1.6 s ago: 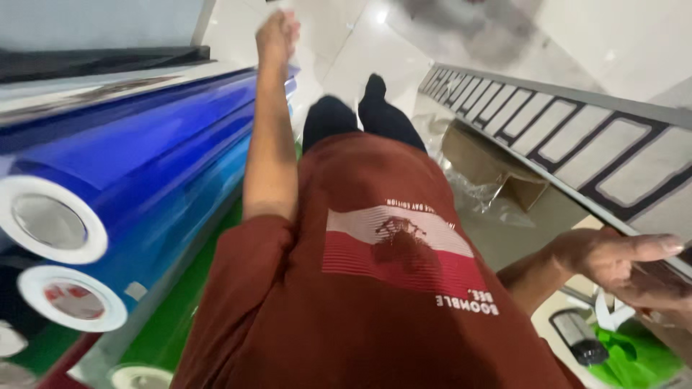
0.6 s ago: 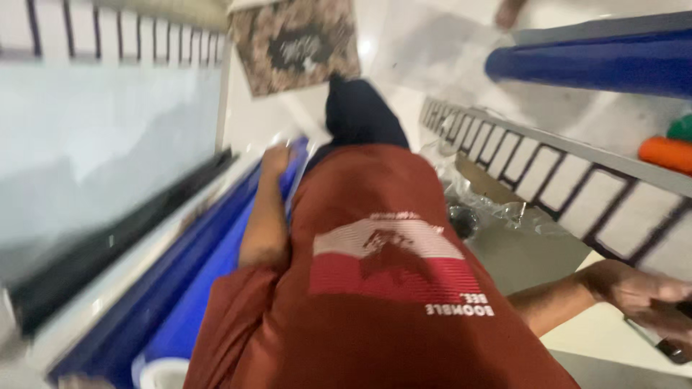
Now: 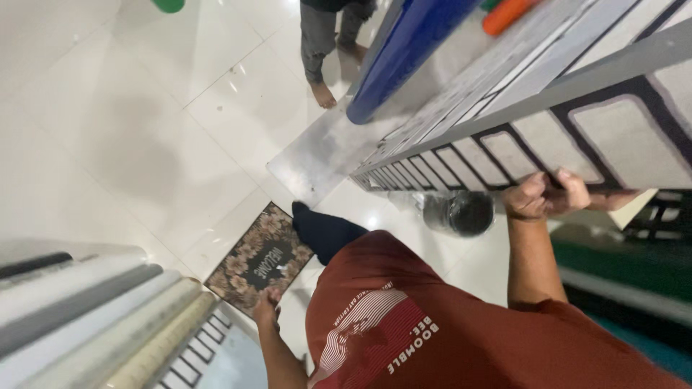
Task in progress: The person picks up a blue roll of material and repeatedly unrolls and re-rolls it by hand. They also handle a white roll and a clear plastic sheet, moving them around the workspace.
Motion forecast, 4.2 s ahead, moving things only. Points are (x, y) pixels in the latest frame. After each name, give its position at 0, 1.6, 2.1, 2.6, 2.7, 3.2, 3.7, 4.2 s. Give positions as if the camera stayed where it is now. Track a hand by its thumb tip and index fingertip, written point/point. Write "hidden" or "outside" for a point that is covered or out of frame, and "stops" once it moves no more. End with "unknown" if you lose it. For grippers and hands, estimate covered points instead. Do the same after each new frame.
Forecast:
large blue vinyl roll with white backing: (409, 45) hidden hidden (432, 30) (432, 30) (432, 30) (352, 49) (321, 106)
left hand: (264, 285)/(272, 281) (164, 82)/(174, 88) (195, 60)/(202, 72) outside outside outside/(278, 3) (283, 41)/(290, 60) (307, 76)/(314, 109)

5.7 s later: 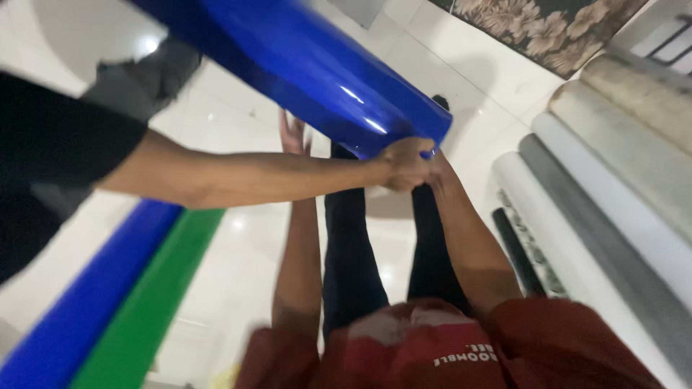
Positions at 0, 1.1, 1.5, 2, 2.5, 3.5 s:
large blue vinyl roll with white backing: (287, 59) outside hidden hidden hidden hidden
left hand: (304, 121)/(303, 102) (338, 219)/(329, 207) (348, 195)/(344, 185) (299, 224)/(299, 205) (210, 239)/(199, 225) (206, 239)/(215, 223)

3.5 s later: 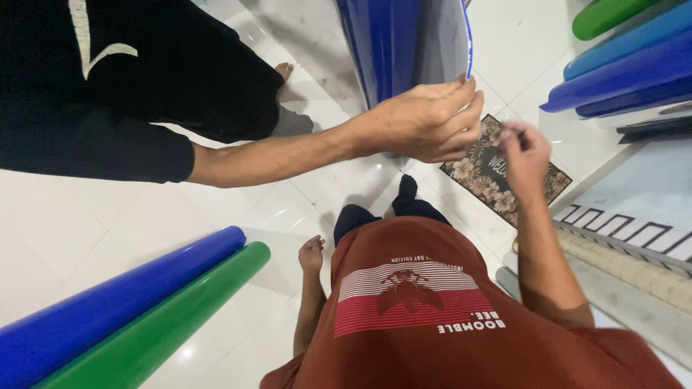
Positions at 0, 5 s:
large blue vinyl roll with white backing: (384, 49) outside
right hand: (504, 131)/(501, 127) outside

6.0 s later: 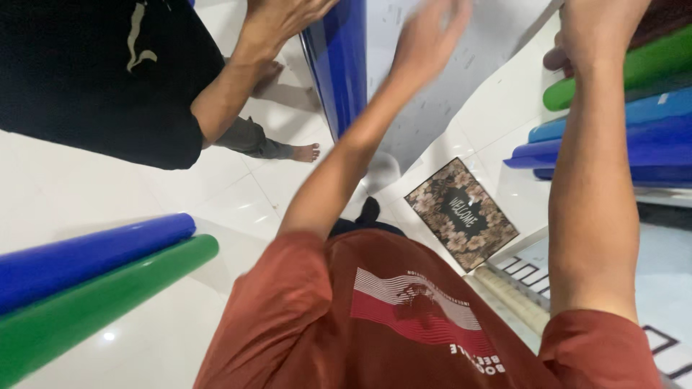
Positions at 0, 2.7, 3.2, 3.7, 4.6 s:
large blue vinyl roll with white backing: (337, 59) hidden hidden (353, 84) (367, 57)

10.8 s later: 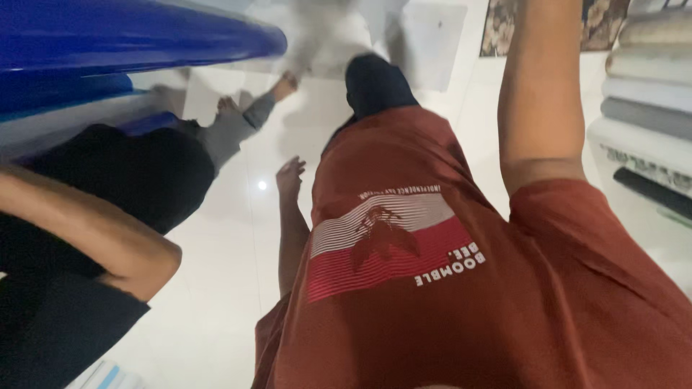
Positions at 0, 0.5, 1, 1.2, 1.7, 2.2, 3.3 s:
large blue vinyl roll with white backing: hidden hidden (56, 27) (26, 51) (5, 62) (6, 29) outside
left hand: (296, 156)/(299, 152) (298, 169)/(298, 165) (283, 136)/(279, 128) (189, 86)/(161, 87) outside (288, 113)/(288, 112) (303, 142)/(298, 141)

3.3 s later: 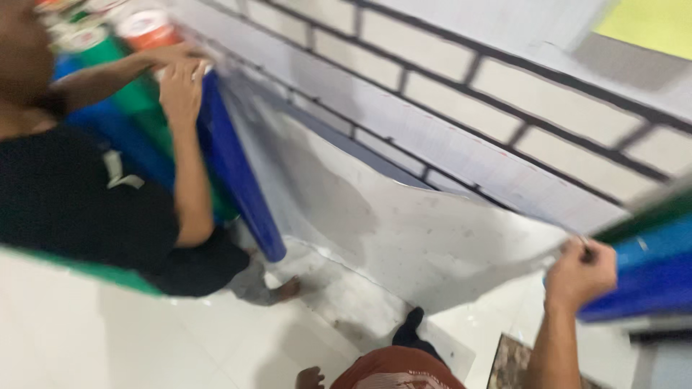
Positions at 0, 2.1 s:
large blue vinyl roll with white backing: (238, 168) (285, 193)
left hand: (330, 351)/(324, 348) (460, 233)/(442, 215)
right hand: (577, 243)/(578, 246) (558, 262)/(571, 277)

